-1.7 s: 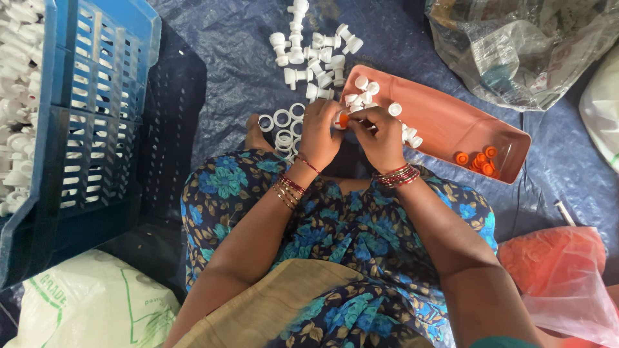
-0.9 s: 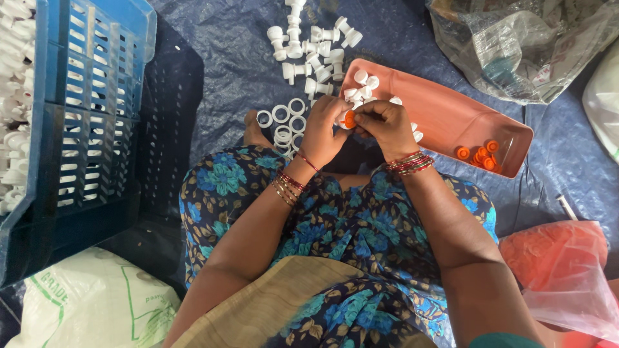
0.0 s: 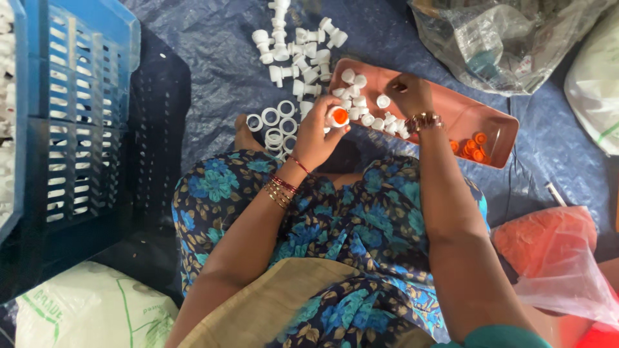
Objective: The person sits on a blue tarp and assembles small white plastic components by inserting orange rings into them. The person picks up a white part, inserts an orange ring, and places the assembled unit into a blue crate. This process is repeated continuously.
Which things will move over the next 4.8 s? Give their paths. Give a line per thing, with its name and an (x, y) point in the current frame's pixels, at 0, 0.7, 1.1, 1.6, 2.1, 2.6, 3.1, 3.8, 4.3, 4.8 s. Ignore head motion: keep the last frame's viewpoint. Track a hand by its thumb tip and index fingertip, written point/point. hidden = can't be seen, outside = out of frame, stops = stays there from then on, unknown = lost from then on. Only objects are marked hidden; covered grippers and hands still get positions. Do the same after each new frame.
white plastic tap body: (335, 118) (328, 116) (328, 117) (328, 117) (331, 117) (327, 112) (328, 117) (323, 119) stops
orange ring insert: (340, 116) (334, 115) (335, 116) (336, 116) (340, 116) (334, 110) (332, 117) (329, 121) (329, 121) (326, 113)
left hand: (349, 126)/(339, 103) (332, 125)/(329, 103) (333, 126)/(329, 105) (338, 126)/(331, 105) (342, 127)/(338, 101) (341, 124)/(337, 99) (336, 132)/(338, 103) (331, 130)/(331, 107) (332, 128)/(329, 105) (338, 121)/(326, 102)
right hand: (386, 89)/(389, 86) (346, 114)/(343, 113) (346, 114)/(345, 110) (349, 112)/(346, 109) (348, 114)/(348, 110) (344, 112)/(345, 105) (338, 120)/(339, 114) (341, 119)/(339, 115) (341, 119)/(338, 112) (344, 111)/(346, 105)

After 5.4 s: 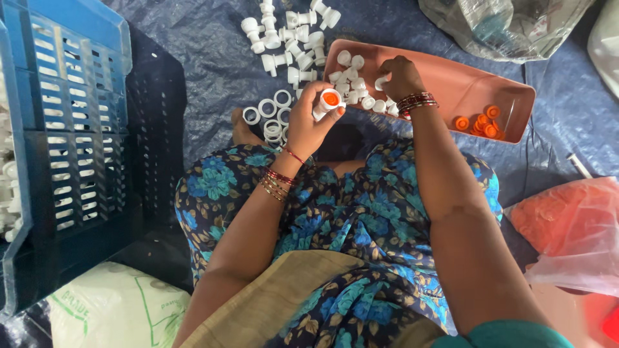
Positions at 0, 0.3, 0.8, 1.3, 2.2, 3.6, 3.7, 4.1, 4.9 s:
white plastic tap body: (326, 103) (324, 96) (315, 93) (306, 82) (294, 82) (322, 91) (326, 91) (325, 96) (324, 97)
small white plastic cap: (382, 83) (349, 74) (327, 90) (320, 67) (306, 73) (343, 88) stops
left hand: (344, 108)/(330, 88) (341, 103)/(326, 81) (333, 102)/(318, 77) (320, 79)/(314, 62) (304, 76)/(301, 67) (329, 97)/(323, 81) (330, 98)/(327, 86) (332, 101)/(324, 89) (333, 102)/(327, 89)
right hand: (381, 83)/(380, 72) (350, 82)/(348, 67) (339, 91)/(337, 83) (340, 77)/(346, 59) (311, 145)/(303, 138) (333, 105)/(324, 78) (335, 103)/(324, 76) (339, 106)/(325, 79) (333, 93)/(329, 77)

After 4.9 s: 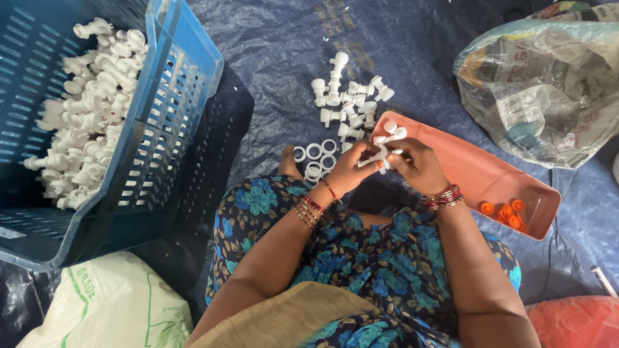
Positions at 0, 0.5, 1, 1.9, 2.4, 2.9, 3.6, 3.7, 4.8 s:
white plastic tap body: (373, 159) (373, 159) (374, 156) (374, 172) (372, 160) (371, 160) (307, 95) (206, 74) hidden
white threaded ring: (384, 158) (383, 158) (383, 154) (384, 172) (381, 161) (380, 159) hidden hidden hidden
left hand: (381, 165)/(377, 152) (380, 165)/(375, 153) (378, 163)/(373, 152) (381, 164)/(378, 161) (379, 167)/(373, 157) (379, 167)/(370, 155) (314, 110)/(292, 93) (247, 116)/(227, 97) (326, 199)/(324, 190)
right hand: (386, 157)/(385, 144) (387, 164)/(382, 139) (384, 164)/(384, 138) (385, 155)/(385, 155) (381, 159)/(379, 149) (381, 162)/(377, 148) (385, 148)/(378, 144) (377, 155)/(374, 149) (334, 206)/(339, 204)

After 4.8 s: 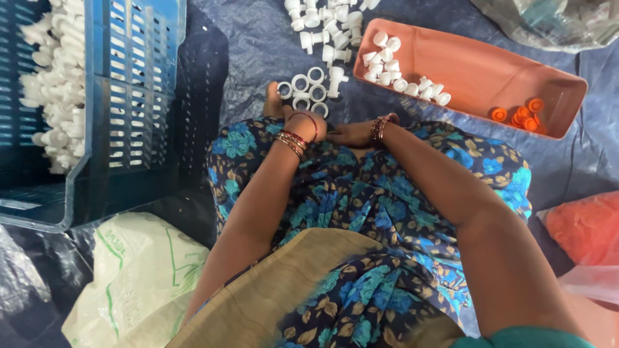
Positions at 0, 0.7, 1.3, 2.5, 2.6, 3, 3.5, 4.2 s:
white plastic tap body: hidden hidden hidden (350, 66) (355, 73) (373, 78) stops
orange ring insert: hidden hidden hidden hidden hidden (519, 66) (377, 83) (377, 79)
left hand: (318, 133)/(317, 125) (314, 135)/(313, 128) (322, 98)/(323, 89) (357, 81)/(351, 65) (360, 83)/(355, 65) (378, 92)/(371, 63) (380, 101)/(383, 73) (378, 97)/(376, 71)
right hand: (329, 139)/(337, 138) (335, 135)/(345, 140) (349, 110)/(343, 96) (559, 127)/(562, 129) (561, 125)/(560, 125) (515, 74)/(526, 67) (387, 89)/(382, 86) (388, 89)/(382, 81)

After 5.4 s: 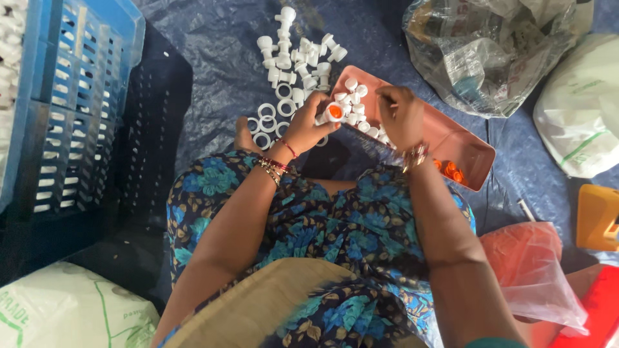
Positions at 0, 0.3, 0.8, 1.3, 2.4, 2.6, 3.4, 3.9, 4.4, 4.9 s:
small white plastic cap: hidden hidden (353, 97) (344, 116) (340, 116) (335, 105) (357, 119) (357, 113) (352, 116) (358, 119)
white threaded ring: hidden hidden hidden hidden hidden hidden (366, 104) (347, 113) (343, 117) (346, 118)
left hand: (339, 127)/(331, 103) (337, 123)/(326, 101) (339, 123)/(329, 101) (343, 131)/(335, 104) (343, 129)/(338, 105) (334, 115)/(332, 100) (342, 125)/(341, 105) (341, 125)/(330, 107) stops
right hand: (380, 102)/(377, 97) (356, 85)/(364, 85) (353, 101)/(361, 93) (346, 124)/(348, 112) (346, 122)/(350, 108) (334, 125)/(337, 114) (364, 111)/(372, 108) (350, 126)/(350, 98) (349, 126)/(343, 104) (352, 127)/(352, 89)

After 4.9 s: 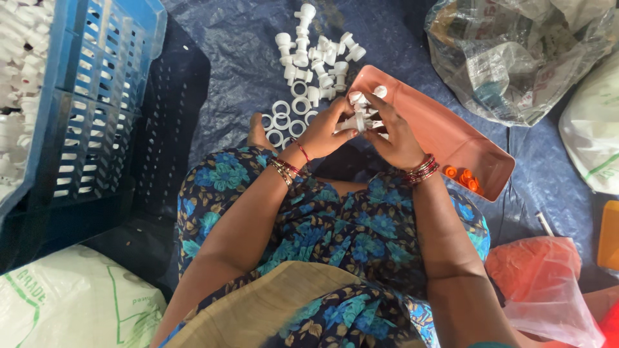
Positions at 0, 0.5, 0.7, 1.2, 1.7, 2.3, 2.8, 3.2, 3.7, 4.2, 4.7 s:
white plastic tap body: (349, 124) (349, 122) (348, 125) (349, 130) (348, 129) (347, 140) (356, 123) outside hidden hidden hidden
white plastic tap body: (305, 17) (305, 17) (305, 17) (305, 17) (305, 17) (305, 17) (305, 17) (303, 15) (302, 13) (349, 68) (348, 125)
left hand: (357, 134)/(355, 108) (355, 132)/(354, 105) (352, 132)/(353, 109) (353, 141)/(354, 122) (352, 138)/(353, 110) (350, 144)/(351, 113) (339, 118)/(326, 102) (343, 99)/(327, 94) (331, 89)/(315, 80) (342, 91)/(332, 79) (353, 110)/(353, 109)
right hand: (366, 131)/(368, 94) (358, 130)/(362, 95) (356, 129)/(363, 97) (361, 116)/(358, 114) (357, 116)/(353, 115) (355, 124)/(352, 124) (372, 112)/(365, 114) (315, 16)/outside (306, 6)/outside (360, 62)/(354, 44) (483, 174)/(487, 167)

